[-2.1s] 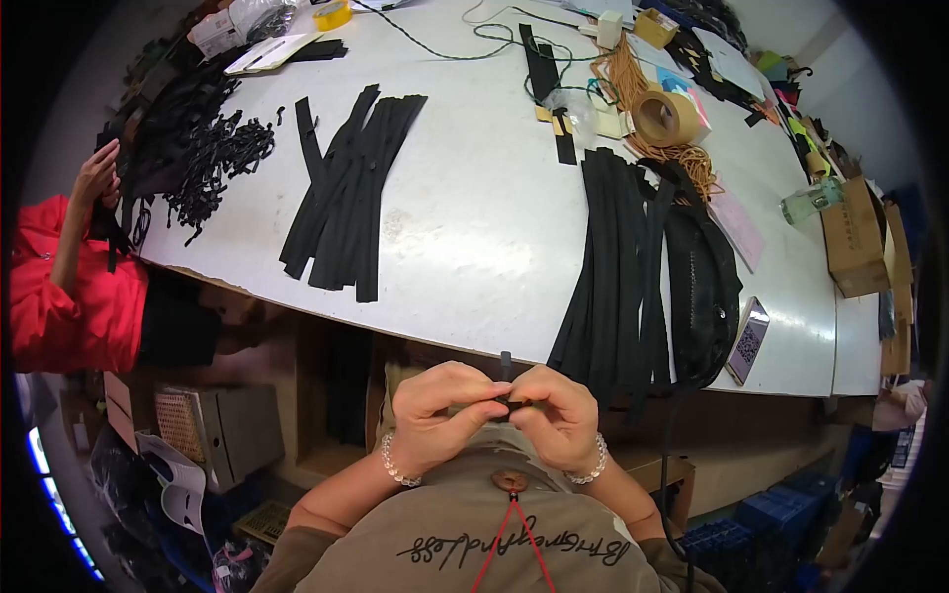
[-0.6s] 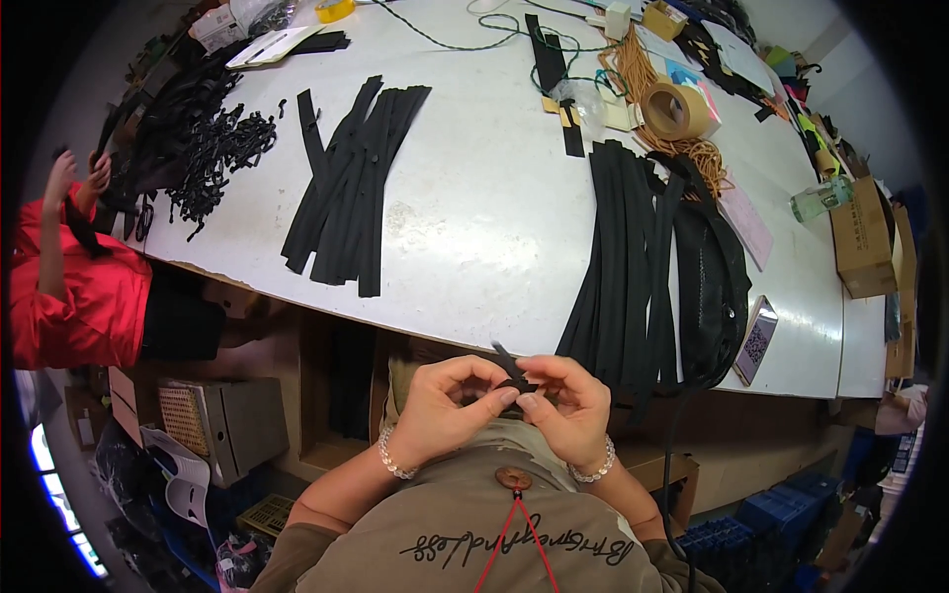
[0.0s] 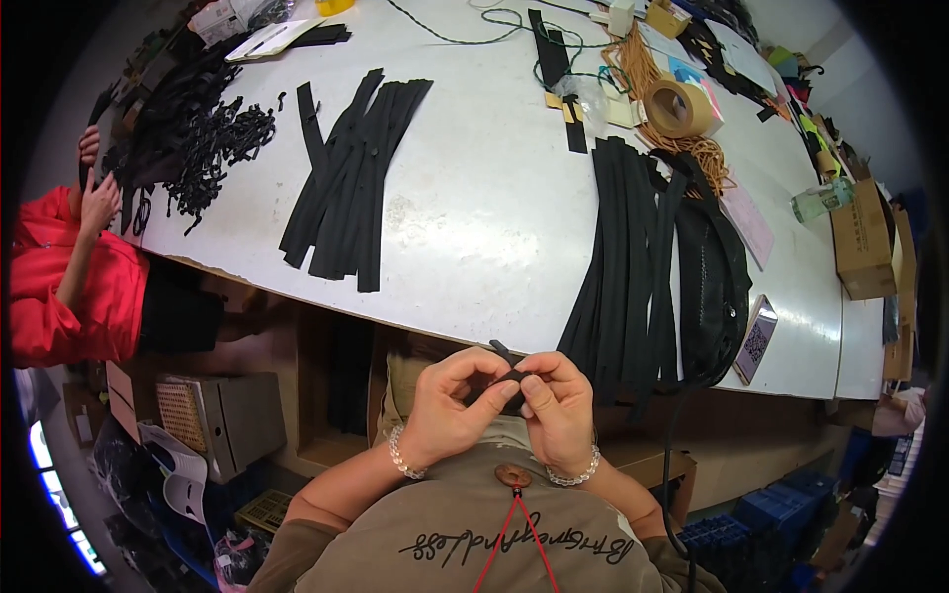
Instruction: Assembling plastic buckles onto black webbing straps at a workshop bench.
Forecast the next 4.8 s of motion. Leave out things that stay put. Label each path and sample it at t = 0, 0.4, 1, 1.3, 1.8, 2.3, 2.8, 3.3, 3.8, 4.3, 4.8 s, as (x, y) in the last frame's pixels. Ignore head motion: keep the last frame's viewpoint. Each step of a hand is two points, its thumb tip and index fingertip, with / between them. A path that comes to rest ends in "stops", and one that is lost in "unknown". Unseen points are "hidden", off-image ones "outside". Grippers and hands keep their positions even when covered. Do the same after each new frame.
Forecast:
black zipper tape strip: (509, 394) (510, 399) (519, 390) (518, 386) (513, 380) (510, 367) (518, 407) (524, 401) (494, 406) stops
black zipper slider with pull tab: (509, 360) (521, 368) (526, 361) (513, 362) (526, 367) (526, 345) (542, 350) (537, 360) (546, 376) stops
left hand: (513, 391)/(510, 383) (512, 381)/(513, 377) (522, 393)/(514, 387) (521, 394)/(519, 385) (522, 388)/(519, 379) (518, 374)/(515, 363) (503, 361)/(499, 360) (517, 378)/(521, 371) (527, 399)/(531, 389) (530, 402)/(538, 389) (529, 395)/(530, 386)
right hand: (528, 380)/(524, 368) (536, 375)/(530, 363) (540, 381)/(536, 367) (539, 383)/(529, 368) (535, 374)/(533, 362) (536, 367)/(533, 353) (544, 376)/(539, 366) (551, 369)/(546, 355) (565, 388)/(554, 374) (560, 394)/(559, 380) (556, 391)/(555, 374)

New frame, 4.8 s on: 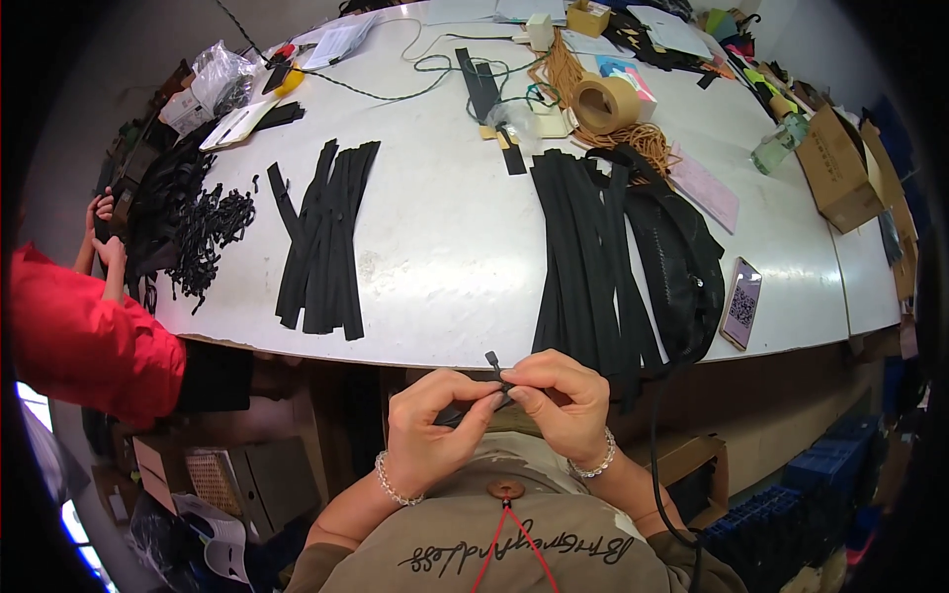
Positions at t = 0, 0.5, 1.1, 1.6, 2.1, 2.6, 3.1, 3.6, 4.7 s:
black zipper tape strip: (460, 412) (482, 404) (473, 405) (475, 417) (475, 420) (472, 420) (474, 410) (480, 411) (484, 397)
black zipper slider with pull tab: (500, 377) (493, 384) (482, 372) (481, 380) (484, 386) (481, 389) (479, 393) hidden hidden
left hand: (493, 400)/(491, 391) (486, 396)/(485, 389) (472, 377)/(480, 364) (471, 387)/(480, 375) (477, 394)/(479, 380) (471, 399)/(471, 391) (466, 399)/(467, 388) (473, 403)/(475, 389) (483, 412)/(471, 387)
right hand: (516, 392)/(510, 376) (508, 391)/(501, 381) (497, 400)/(490, 408) (496, 394)/(503, 410) (495, 397)/(503, 411) (487, 408)/(504, 414) (493, 401)/(498, 404) (493, 404)/(502, 408) (496, 398)/(499, 396)

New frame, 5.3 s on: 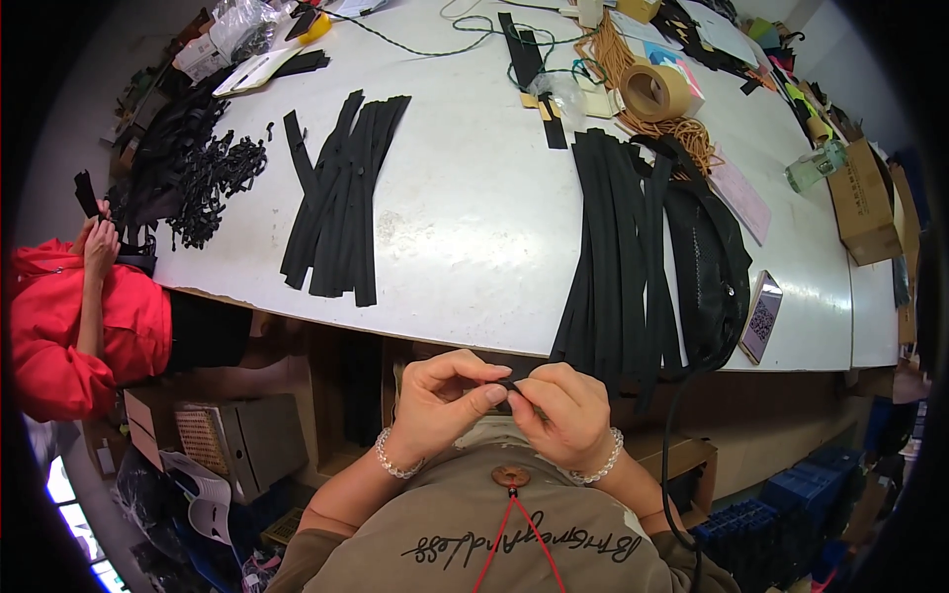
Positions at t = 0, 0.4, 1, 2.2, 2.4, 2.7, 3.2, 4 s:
black zipper tape strip: (509, 388) (505, 395) (505, 399) (502, 416) (509, 404) (510, 388) (508, 388) (515, 396)
black zipper slider with pull tab: (509, 384) (510, 384) (508, 392) (510, 403) (517, 383) (516, 365) (515, 369) (518, 392)
left hand: (503, 395)/(502, 378) (500, 392)/(503, 378) (501, 402)/(500, 386) (502, 405)/(500, 403) (509, 383)/(509, 385) (508, 367)/(509, 367) (507, 365)/(509, 364) (504, 399)/(506, 391)
right hand: (518, 393)/(529, 388) (515, 394)/(523, 392) (518, 395)/(518, 392) (523, 402)/(521, 404) (526, 385)/(524, 390) (527, 366)/(525, 368) (524, 367)/(525, 365) (529, 396)/(530, 388)

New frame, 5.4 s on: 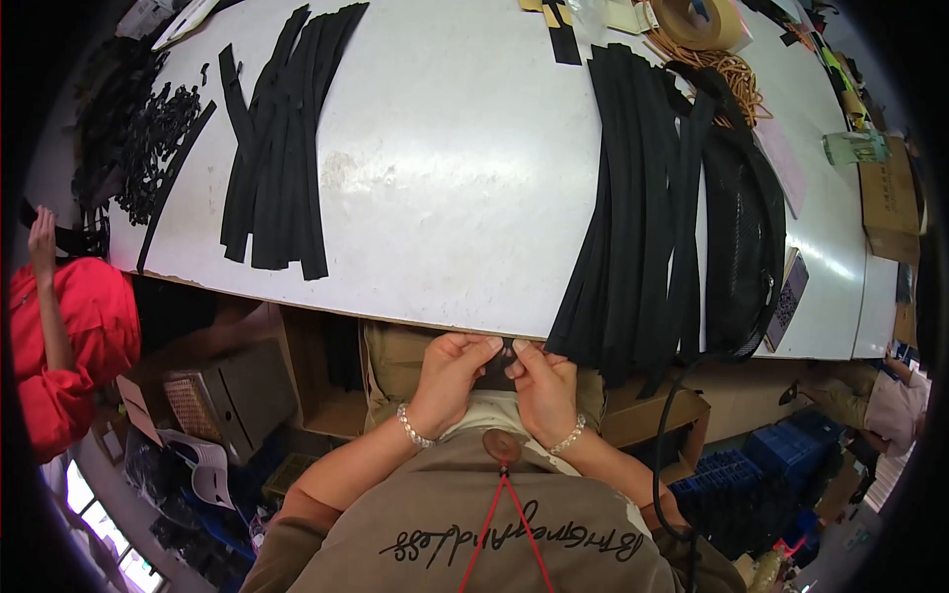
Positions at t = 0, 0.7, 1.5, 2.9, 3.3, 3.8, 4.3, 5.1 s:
black zipper tape strip: (498, 368) (503, 376) (500, 378) (508, 394) (476, 411) (485, 425) (484, 436) (474, 387)
black zipper slider with pull tab: (507, 350) (508, 361) (507, 375) (496, 359) (476, 369) (474, 374) (469, 374) (472, 344)
left hand: (495, 343)/(501, 342) (497, 366)/(495, 356) (492, 364)/(501, 354) (492, 326)/(497, 327) (497, 327)/(495, 348) (488, 344)/(484, 364) (484, 340)/(482, 365) (467, 361)/(484, 327)
right hand: (521, 344)/(523, 342) (521, 361)/(520, 352) (520, 365)/(519, 366) (509, 353)/(492, 352) (491, 385)/(458, 371) (487, 394)/(472, 389) (489, 392)/(471, 392) (485, 381)/(463, 376)

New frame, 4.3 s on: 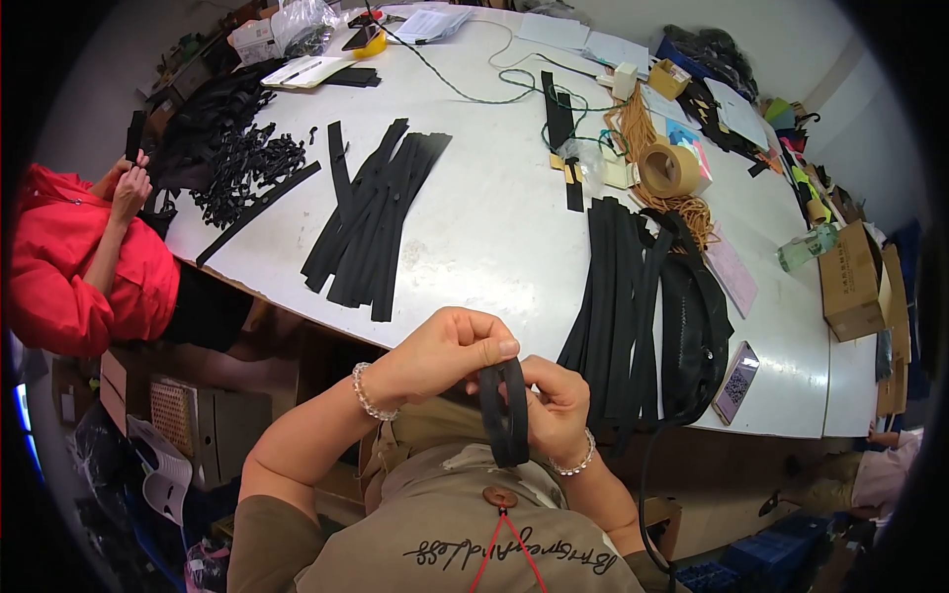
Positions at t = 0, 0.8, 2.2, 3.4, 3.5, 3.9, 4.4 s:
black zipper tape strip: (506, 414) (496, 397) (493, 392) (500, 378) (500, 377) stops
black zipper slider with pull tab: (501, 372) (496, 374) (495, 383) (504, 365) (505, 361) (511, 352) (505, 365)
left hand: (518, 342)/(512, 363) (501, 366)/(511, 351) (500, 353)/(506, 332) (509, 347)/(511, 345) (508, 343)/(510, 341) (515, 329)/(516, 327) (507, 310)/(510, 312)
right hand: (512, 385)/(500, 385) (501, 400)/(484, 398) (498, 390)/(483, 389) (507, 374)/(496, 374) (508, 370)/(495, 371) (514, 363)/(503, 361) (512, 376)/(500, 376)

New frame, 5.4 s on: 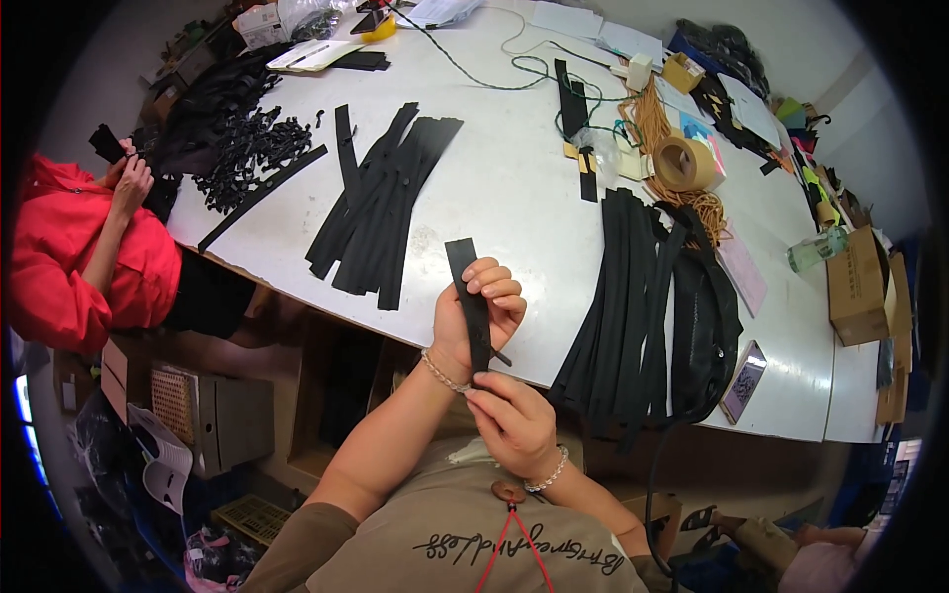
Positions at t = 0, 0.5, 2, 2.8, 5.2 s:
black zipper tape strip: (477, 334) (483, 331) (509, 375) (468, 294) (372, 230)
black zipper slider with pull tab: (494, 354) (498, 350) (520, 352) (482, 302) hidden
left hand: (482, 272)/(468, 280) (489, 266)/(476, 276) (521, 288)/(533, 289) (460, 242)/(464, 237) (399, 129)/(403, 122)
right hand: (481, 405)/(479, 392) (479, 407)/(477, 395) (527, 354)/(522, 356) (532, 351)/(523, 350) (527, 357)/(525, 356)

